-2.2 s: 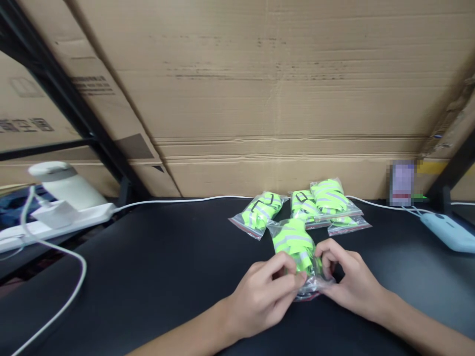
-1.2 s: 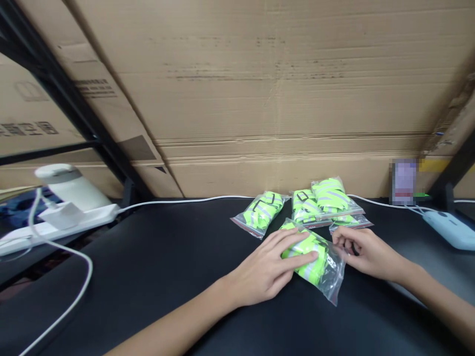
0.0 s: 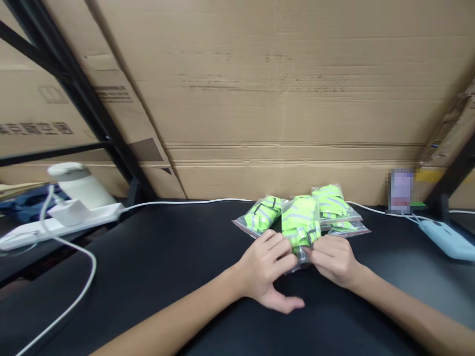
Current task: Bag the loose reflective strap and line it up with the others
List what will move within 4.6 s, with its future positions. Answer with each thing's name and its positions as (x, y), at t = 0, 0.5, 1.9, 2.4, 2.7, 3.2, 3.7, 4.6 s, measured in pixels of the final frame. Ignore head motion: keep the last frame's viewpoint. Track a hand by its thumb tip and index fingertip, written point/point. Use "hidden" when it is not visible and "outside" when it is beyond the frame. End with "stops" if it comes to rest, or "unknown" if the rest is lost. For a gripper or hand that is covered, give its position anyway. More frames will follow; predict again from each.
clear zip bag with neon reflective strap: (301, 225) (290, 219) (291, 212) (290, 214) (289, 216) stops
left hand: (301, 290)/(291, 268) (275, 241)/(282, 239) (279, 237)/(284, 222) (276, 233)/(286, 231) (277, 236)/(284, 235) (273, 233)/(276, 235) (274, 234)/(277, 237) (276, 236)/(279, 239)
right hand: (308, 249)/(317, 267) (310, 244)/(304, 241) (309, 236)/(309, 225) (314, 233)/(309, 230) (314, 232)/(311, 233) (317, 231)/(312, 232) (316, 232)/(310, 235) (315, 234)/(310, 237)

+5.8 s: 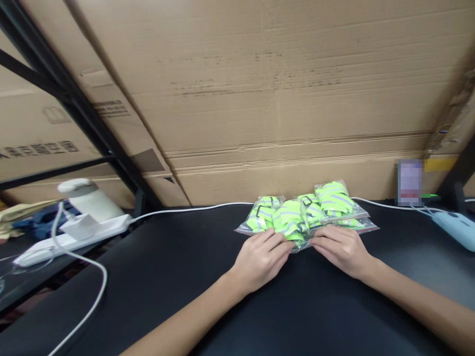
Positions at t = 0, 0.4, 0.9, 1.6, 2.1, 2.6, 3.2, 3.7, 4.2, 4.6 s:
left hand: (288, 247)/(293, 246) (287, 245)/(285, 252) (283, 244)/(281, 251) (292, 247)/(291, 253) (293, 248)/(294, 253) (293, 248)/(296, 251) (295, 248)/(297, 252) (284, 251)/(286, 253) (284, 257)/(277, 257) (278, 248)/(278, 255)
right hand: (315, 240)/(310, 244) (314, 241)/(310, 243) (311, 243)/(308, 245) (308, 244)/(305, 246) (307, 246)/(304, 248) (308, 246)/(304, 249) (309, 247)/(302, 250) (313, 246)/(306, 250) (316, 242)/(309, 247) (312, 243)/(305, 241)

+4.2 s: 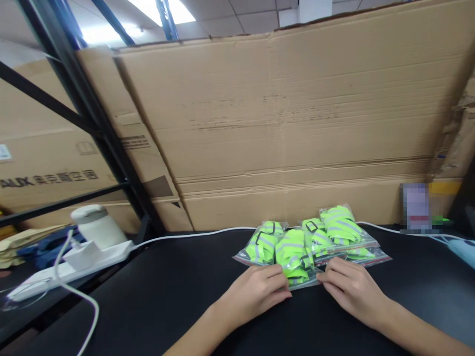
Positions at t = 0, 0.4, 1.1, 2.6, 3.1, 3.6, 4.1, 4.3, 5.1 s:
clear zip bag with neon reflective strap: (295, 256) (296, 255) (298, 254) (293, 247) (289, 244) stops
left hand: (292, 294)/(284, 293) (286, 282)/(285, 291) (292, 284)/(290, 294) (271, 248)/(266, 230) (249, 231)/(256, 238) (271, 253)/(271, 240) (277, 258)/(275, 245) (278, 260)/(281, 248) (304, 302)/(307, 302)
right hand: (326, 276)/(319, 282) (322, 276)/(314, 274) (323, 275)/(315, 276) (312, 289)/(299, 264) (317, 297)/(301, 284) (320, 295)/(314, 301) (321, 293)/(314, 297) stops

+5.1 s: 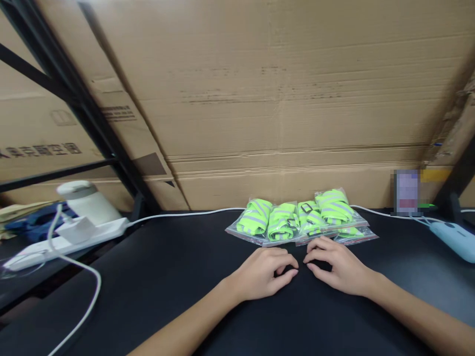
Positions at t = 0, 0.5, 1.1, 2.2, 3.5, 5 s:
left hand: (295, 272)/(298, 272) (289, 265)/(292, 268) (289, 265)/(292, 268) (282, 246)/(279, 247) (283, 244)/(286, 248) (286, 248)/(286, 252)
right hand: (311, 264)/(304, 267) (311, 265)/(301, 261) (312, 265)/(304, 266) (311, 264)/(304, 266) (302, 282)/(287, 260) (304, 280)/(289, 262)

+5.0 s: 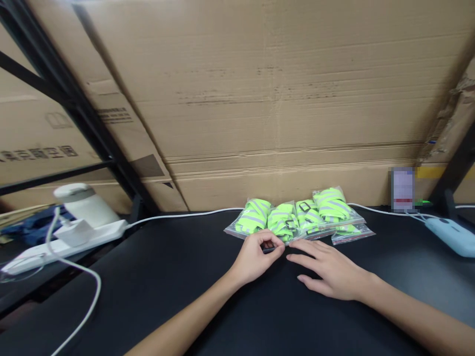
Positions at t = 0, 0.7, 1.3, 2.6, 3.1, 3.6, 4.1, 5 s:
left hand: (284, 246)/(284, 250) (284, 242)/(285, 247) (280, 248)/(284, 251) (279, 241)/(282, 243) stops
right hand: (302, 277)/(287, 260) (303, 276)/(289, 262) (301, 280)/(287, 266) (300, 285)/(287, 265) (301, 279)/(287, 259) (301, 275)/(289, 245) (300, 279)/(289, 246) (297, 291)/(288, 250)

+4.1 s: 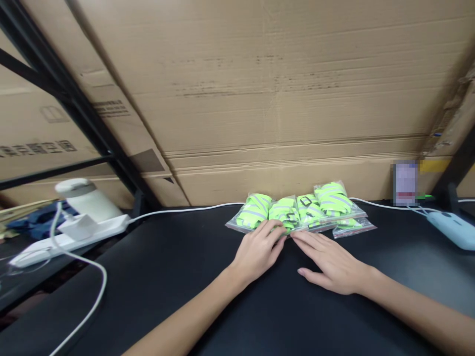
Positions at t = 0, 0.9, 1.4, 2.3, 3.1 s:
left hand: (283, 236)/(286, 233) (281, 235)/(284, 236) (282, 234)/(286, 233) (284, 232)/(285, 236) (275, 226)/(279, 225)
right hand: (301, 271)/(290, 239) (298, 282)/(289, 243) (296, 286)/(291, 240) (290, 281)/(285, 238) (295, 275)/(287, 263)

